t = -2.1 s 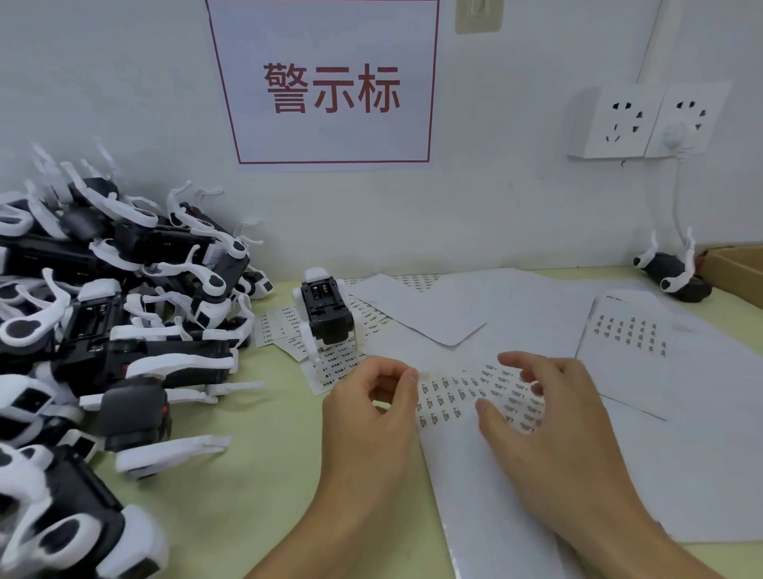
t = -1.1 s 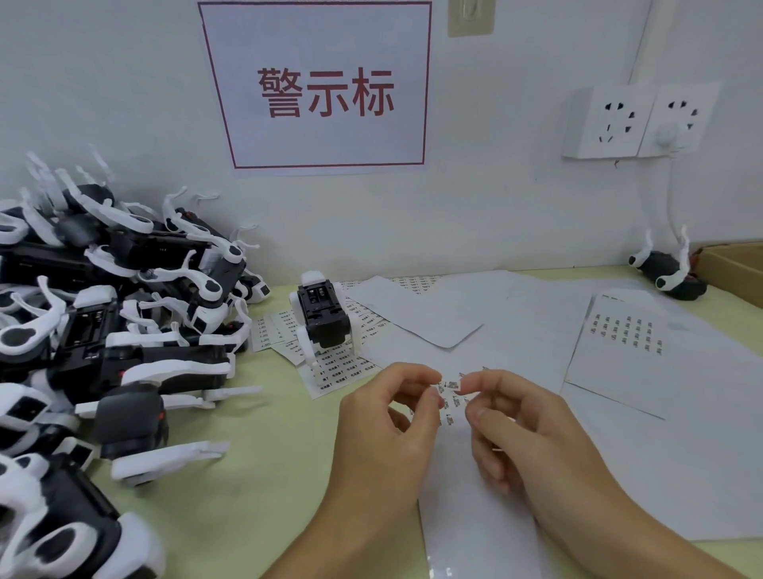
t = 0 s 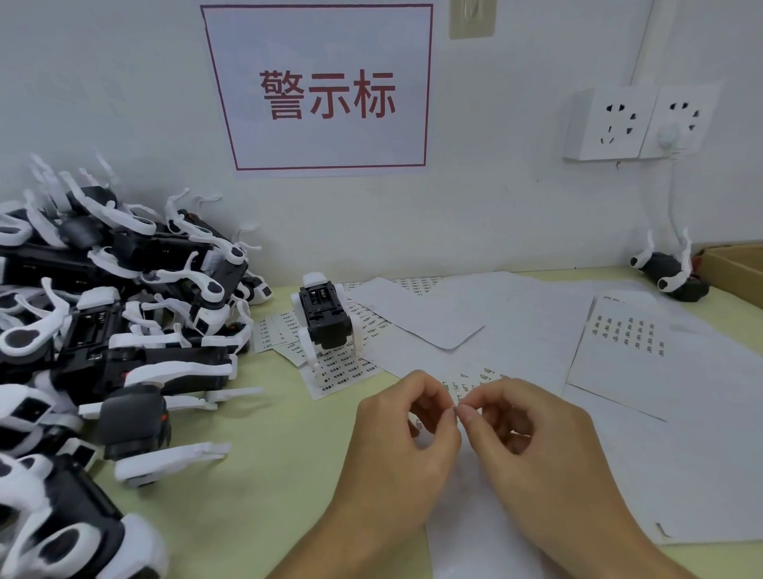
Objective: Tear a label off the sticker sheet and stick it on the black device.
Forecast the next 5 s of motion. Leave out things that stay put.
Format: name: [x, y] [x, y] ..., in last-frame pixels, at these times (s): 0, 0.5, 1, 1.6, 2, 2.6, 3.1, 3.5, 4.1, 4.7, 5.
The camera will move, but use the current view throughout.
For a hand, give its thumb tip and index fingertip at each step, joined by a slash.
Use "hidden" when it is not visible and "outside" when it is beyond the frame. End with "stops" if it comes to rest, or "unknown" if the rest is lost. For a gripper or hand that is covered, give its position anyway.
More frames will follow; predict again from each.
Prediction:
small printed label: [457, 408] [449, 391] [459, 398] [462, 398] [471, 391] [471, 393] [471, 393] [470, 391] [467, 395] [449, 407] [419, 362]
black device with white legs: [324, 315] [324, 315] [324, 315] [324, 315] [324, 315] [394, 326] [391, 339] [372, 333] [354, 357] [357, 360] [361, 365]
left hand: [457, 411]/[463, 419] [443, 398]/[458, 403] [444, 401]/[438, 419] [444, 403]/[458, 413] [335, 355]/[326, 314] [359, 370]/[366, 330] [395, 365]/[362, 302] [379, 366]/[344, 338] [365, 342]/[371, 327] [380, 352]/[357, 295] [389, 365]/[366, 298]
right hand: [457, 416]/[458, 422] [463, 406]/[448, 401] [461, 402]/[450, 401] [465, 401]/[467, 413] [476, 392]/[476, 408] [473, 399]/[474, 411] [471, 399]/[471, 413] [471, 398]/[471, 412] [469, 397]/[470, 412] [459, 418]/[455, 424] [425, 355]/[423, 371]

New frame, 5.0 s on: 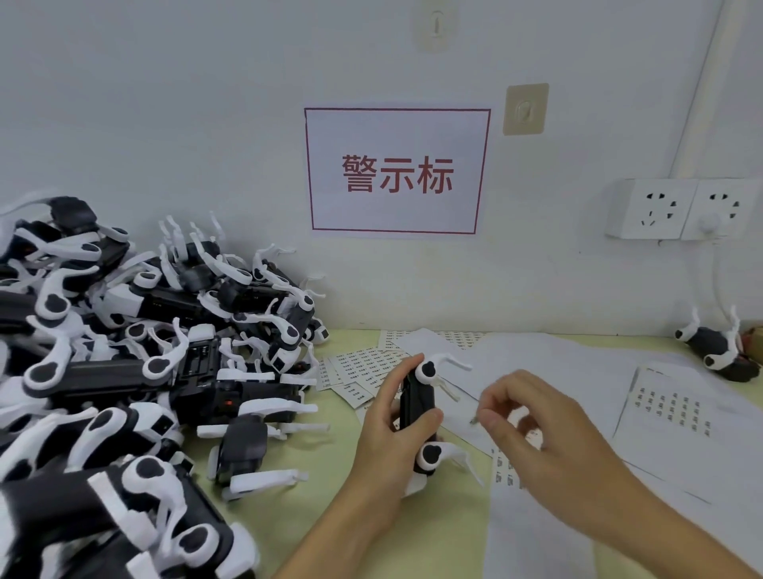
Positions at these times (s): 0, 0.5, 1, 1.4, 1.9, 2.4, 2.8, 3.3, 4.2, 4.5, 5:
small printed label: [475, 420] [427, 394] [424, 396] [423, 395] [422, 396] [419, 394] hidden hidden hidden [416, 393] [409, 390]
left hand: [443, 418]/[425, 356] [436, 416]/[421, 355] [437, 411]/[422, 356] [434, 404]/[422, 356] [432, 402]/[423, 356] [432, 399]/[421, 353] [434, 393]/[421, 353] [432, 400]/[422, 356] [435, 406]/[421, 353] [425, 406]/[415, 354] [426, 405]/[415, 353]
right hand: [480, 415]/[480, 429] [425, 383]/[426, 391] [422, 383]/[424, 394] [422, 381]/[423, 395] [422, 383]/[425, 398] [417, 377]/[418, 386] [424, 377]/[422, 384] [424, 374]/[424, 385] [410, 385]/[434, 390] [418, 372]/[439, 383] [408, 389]/[433, 396]

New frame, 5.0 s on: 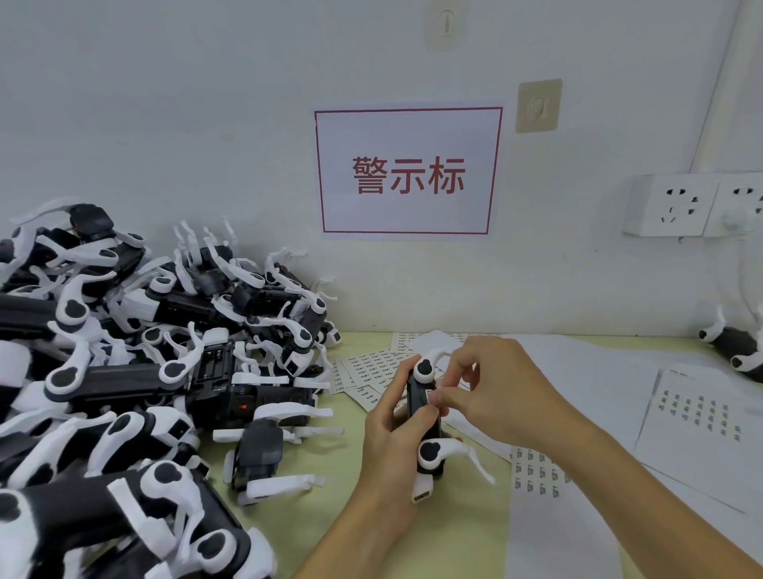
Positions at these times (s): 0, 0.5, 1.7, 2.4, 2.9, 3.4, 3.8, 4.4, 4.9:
small printed label: [424, 393] [416, 391] hidden hidden [464, 383] [461, 384] [503, 371] [476, 371] [444, 359]
black device with white legs: [423, 413] [414, 410] [429, 426] [448, 414] [448, 393] [445, 386] [485, 376] [457, 376] [439, 378]
left hand: [442, 408]/[429, 355] [422, 405]/[411, 353] [435, 407]/[428, 368] [435, 399]/[433, 377] [409, 403]/[407, 382] [409, 403]/[391, 380] [441, 411]/[429, 379] [448, 425]/[421, 379] [407, 414]/[407, 387]
right hand: [423, 392]/[449, 399] [439, 364]/[450, 347] [431, 405]/[429, 376] [453, 393]/[448, 386] [477, 379]/[479, 361] [474, 382]/[488, 350] [509, 375]/[517, 350] [483, 369]/[493, 334] [524, 359]/[484, 332]

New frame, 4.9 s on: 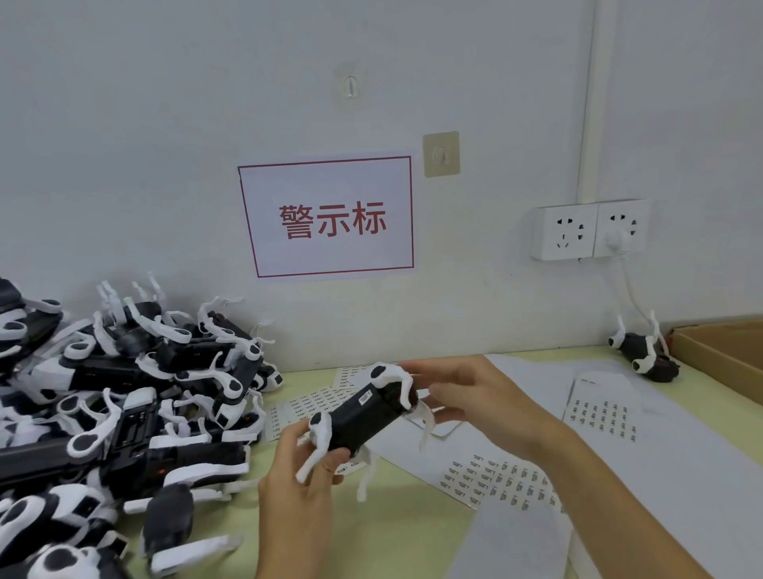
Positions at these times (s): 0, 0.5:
small printed label: [365, 396] [417, 408]
black device with white legs: [361, 415] [402, 423]
left hand: [333, 455]/[328, 429] [374, 450]/[356, 401]
right hand: [432, 390]/[394, 369] [439, 391]/[412, 417]

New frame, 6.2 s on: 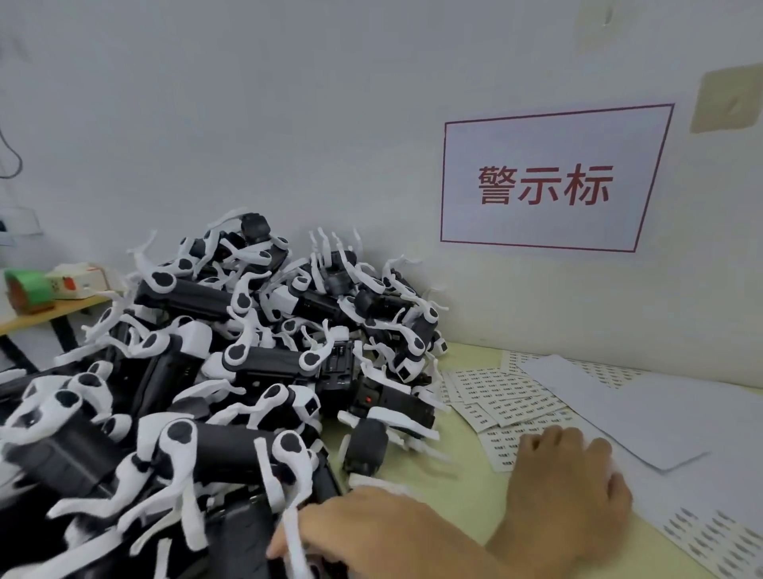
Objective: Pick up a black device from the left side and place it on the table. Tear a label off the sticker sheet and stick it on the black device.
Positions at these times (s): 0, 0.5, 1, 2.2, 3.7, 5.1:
white sticker sheet: [709, 549] [709, 549] [709, 549] [709, 549] [709, 549] outside
black device with white legs: hidden [392, 471] [628, 428] [661, 466] [577, 444] [577, 444]
black device with white legs: [221, 451] [272, 472] [509, 447] [518, 428] stops
black device with white legs: hidden hidden [501, 366] [583, 343] stops

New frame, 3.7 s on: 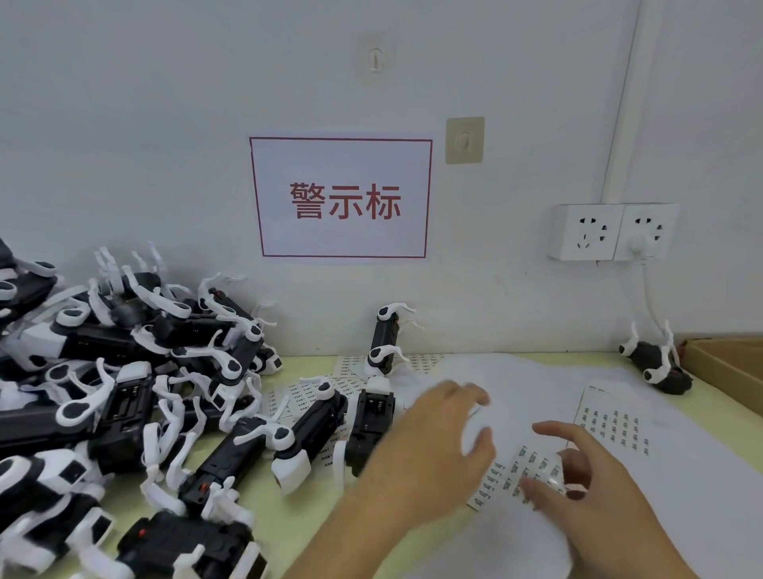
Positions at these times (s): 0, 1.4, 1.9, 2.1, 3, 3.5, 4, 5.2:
white sticker sheet: [507, 519] [488, 503] [515, 500] [527, 500] [524, 516] [519, 517] [516, 516] [513, 513]
left hand: [489, 418]/[488, 383] [477, 440]/[482, 447] [490, 443]/[482, 425] [510, 463]/[515, 458] [510, 470]/[503, 474] [518, 472]/[510, 474] [502, 466]/[506, 475] [490, 461]/[491, 447]
right hand: [519, 495]/[523, 439] [507, 492]/[494, 454] [509, 474]/[500, 468] [510, 476]/[503, 473] [510, 481]/[502, 494] [513, 479]/[509, 495] [513, 477]/[527, 504] [506, 486]/[500, 471]

